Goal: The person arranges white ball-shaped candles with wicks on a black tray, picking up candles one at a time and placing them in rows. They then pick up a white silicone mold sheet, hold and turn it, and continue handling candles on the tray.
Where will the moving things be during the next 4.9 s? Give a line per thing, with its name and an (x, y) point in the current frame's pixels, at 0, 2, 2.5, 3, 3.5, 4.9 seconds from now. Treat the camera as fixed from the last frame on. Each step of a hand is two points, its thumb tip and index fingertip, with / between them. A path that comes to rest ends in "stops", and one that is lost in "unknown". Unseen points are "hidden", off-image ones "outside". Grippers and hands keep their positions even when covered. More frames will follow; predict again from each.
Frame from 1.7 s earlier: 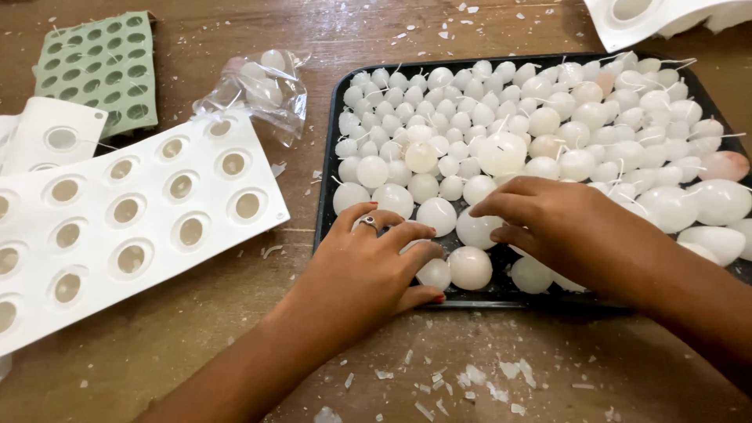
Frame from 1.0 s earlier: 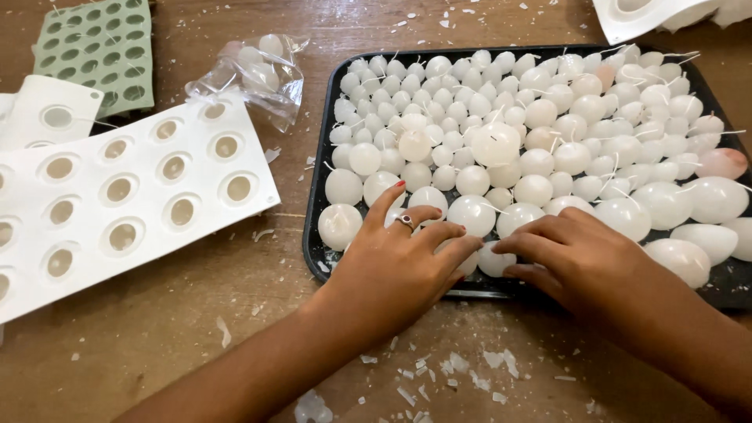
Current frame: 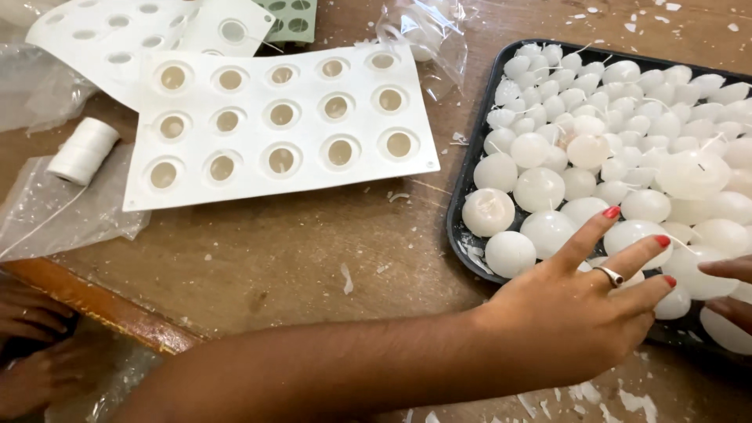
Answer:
large white ball candle: (693, 174) (693, 174) (693, 174) (693, 174) (690, 165) (583, 165)
left hand: (616, 341)/(624, 311) (630, 365)/(617, 349) (608, 357)/(598, 343) (619, 395)/(607, 366) (635, 379)/(624, 349) (637, 399)/(615, 373)

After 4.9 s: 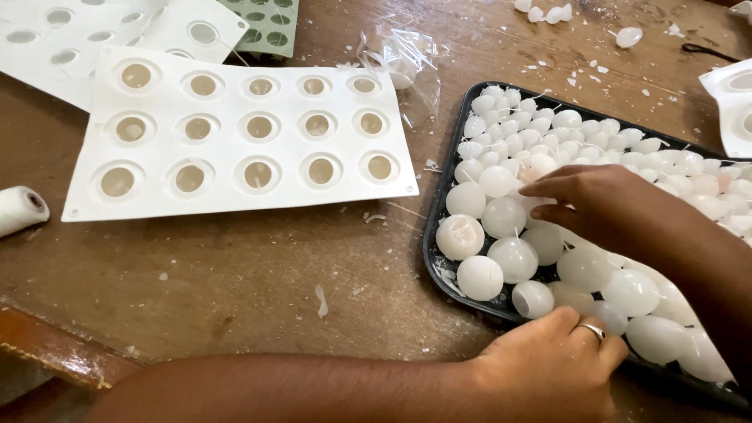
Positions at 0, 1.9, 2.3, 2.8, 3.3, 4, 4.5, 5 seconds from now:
large white ball candle: (541, 200) (609, 208) stops
left hand: (589, 409)/(569, 386) (579, 355)/(564, 354) (618, 359)/(634, 339) (612, 320)/(641, 298) (574, 242)/(589, 208) (536, 232)/(553, 218) (575, 296)/(548, 269) (555, 277)/(570, 261)
right hand: (531, 219)/(525, 189) (687, 194)/(618, 176) outside/(750, 297) (725, 378)/(711, 317) (739, 335)/(730, 289) (611, 245)/(600, 188) (661, 324)/(650, 291) (640, 322)/(630, 299)

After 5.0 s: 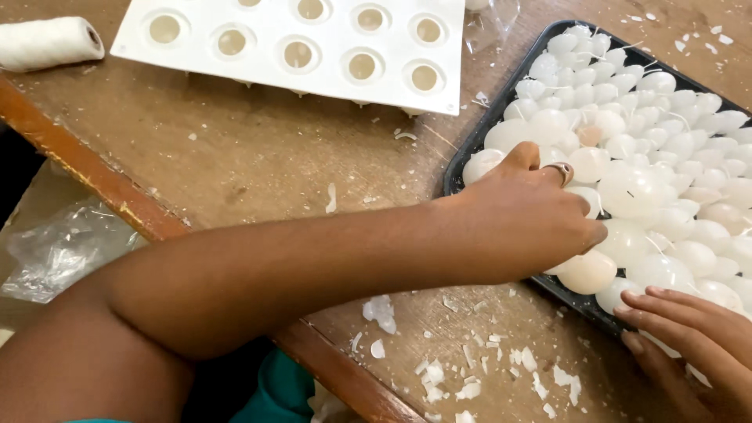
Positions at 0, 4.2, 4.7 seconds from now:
left hand: (547, 255)/(570, 244) (591, 351)/(613, 355) (589, 372)/(617, 374)

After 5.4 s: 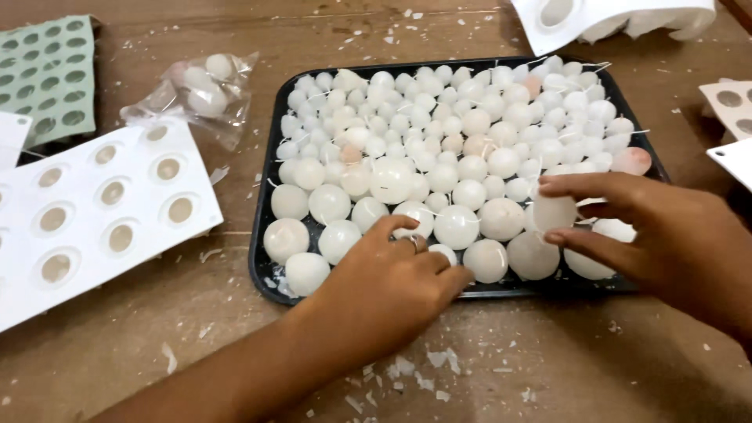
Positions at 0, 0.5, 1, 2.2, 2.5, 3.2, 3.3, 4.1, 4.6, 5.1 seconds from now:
white egg-shaped candle: (553, 211) (511, 211) (502, 202) (494, 208) stops
small white candle: hidden hidden hidden (381, 93) (437, 109) (596, 185) (595, 187) (631, 158) (591, 198) (587, 177)
small white ball candle: hidden hidden hidden hidden hidden hidden (350, 82) (520, 111) (541, 184) (538, 164)
left hand: (438, 290)/(453, 284) (477, 229)/(485, 197) (485, 226)/(483, 187) (388, 108)/(394, 81) (440, 119)/(432, 103) (360, 51)/(355, 41) (361, 68)/(353, 57) (518, 121)/(513, 92) (547, 206)/(551, 178) (549, 179)/(550, 156)
right hand: (556, 234)/(558, 181) (508, 234)/(501, 185) (509, 226)/(508, 182) (553, 291)/(531, 263) (561, 277)/(533, 243) (586, 221)/(601, 169) (587, 218)/(603, 171) (633, 177)/(646, 143) (590, 218)/(586, 181) (584, 193)/(587, 161)

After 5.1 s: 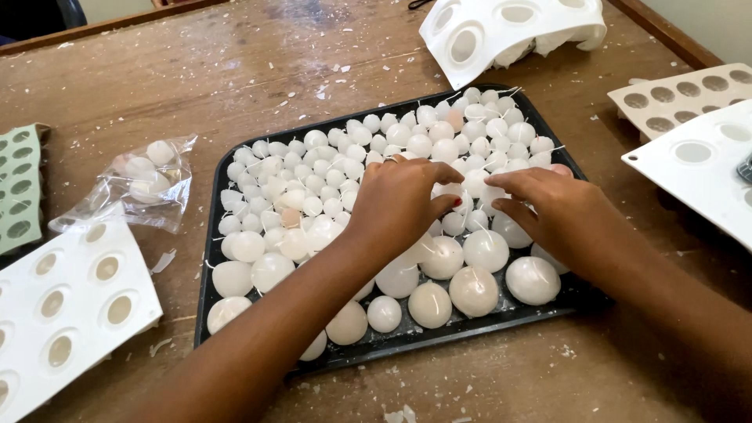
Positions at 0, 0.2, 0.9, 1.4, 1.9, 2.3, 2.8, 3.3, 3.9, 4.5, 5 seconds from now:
small white ball candle: (448, 193) (451, 190) (457, 214) (456, 193) (465, 192) hidden hidden hidden hidden hidden hidden
small white oval candle: hidden hidden hidden hidden hidden hidden hidden hidden (272, 173) (413, 234) (507, 203)
left hand: (460, 205)/(458, 183) (461, 200)/(460, 180) (466, 230)/(469, 205) (475, 204)/(468, 183) (466, 200)/(465, 182) (440, 191)/(436, 173) (241, 141)/(239, 131) (256, 181)/(287, 152) (286, 193)/(285, 168) (380, 228)/(395, 219) (413, 288)/(424, 278)
right hand: (495, 211)/(490, 181) (494, 208)/(489, 178) (507, 221)/(496, 193) (503, 202)/(501, 176) (492, 208)/(484, 182) (494, 208)/(488, 179) (496, 290)/(465, 264) (509, 281)/(471, 260) (509, 280)/(473, 261) (455, 297)/(435, 241) (514, 238)/(507, 203)

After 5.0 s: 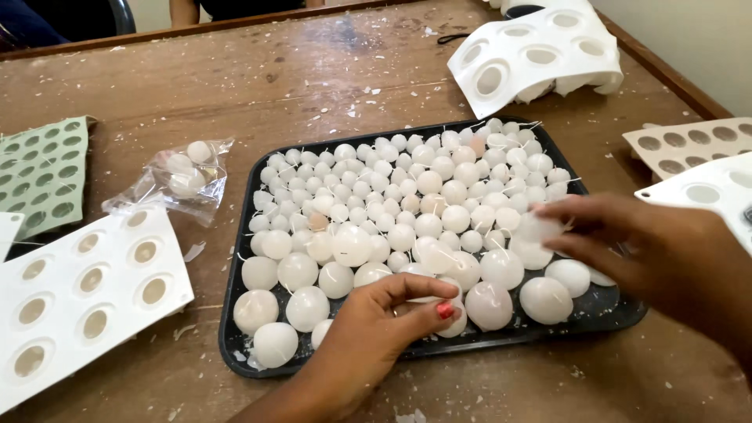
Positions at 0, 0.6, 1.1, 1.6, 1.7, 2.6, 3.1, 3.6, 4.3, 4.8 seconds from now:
small white oval candle: (537, 227) (539, 225) (573, 180) (593, 199) (592, 197) (554, 195) (552, 204) (550, 214) hidden hidden
left hand: (443, 302)/(452, 293) (497, 240)/(505, 209) (516, 234)/(518, 208) (554, 214)/(560, 192) (551, 213)/(559, 191) (541, 198)/(544, 173) (547, 219)/(545, 193) (540, 217)/(540, 198) (471, 330)/(486, 296) (452, 343)/(471, 318)
right hand: (543, 262)/(538, 227) (543, 238)/(539, 212) (585, 196)/(582, 168) (596, 202)/(594, 187) (599, 204)/(592, 188) (563, 199)/(562, 177) (561, 203)/(557, 179) (554, 225)/(546, 197) (553, 223)/(541, 205) (577, 211)/(571, 197)

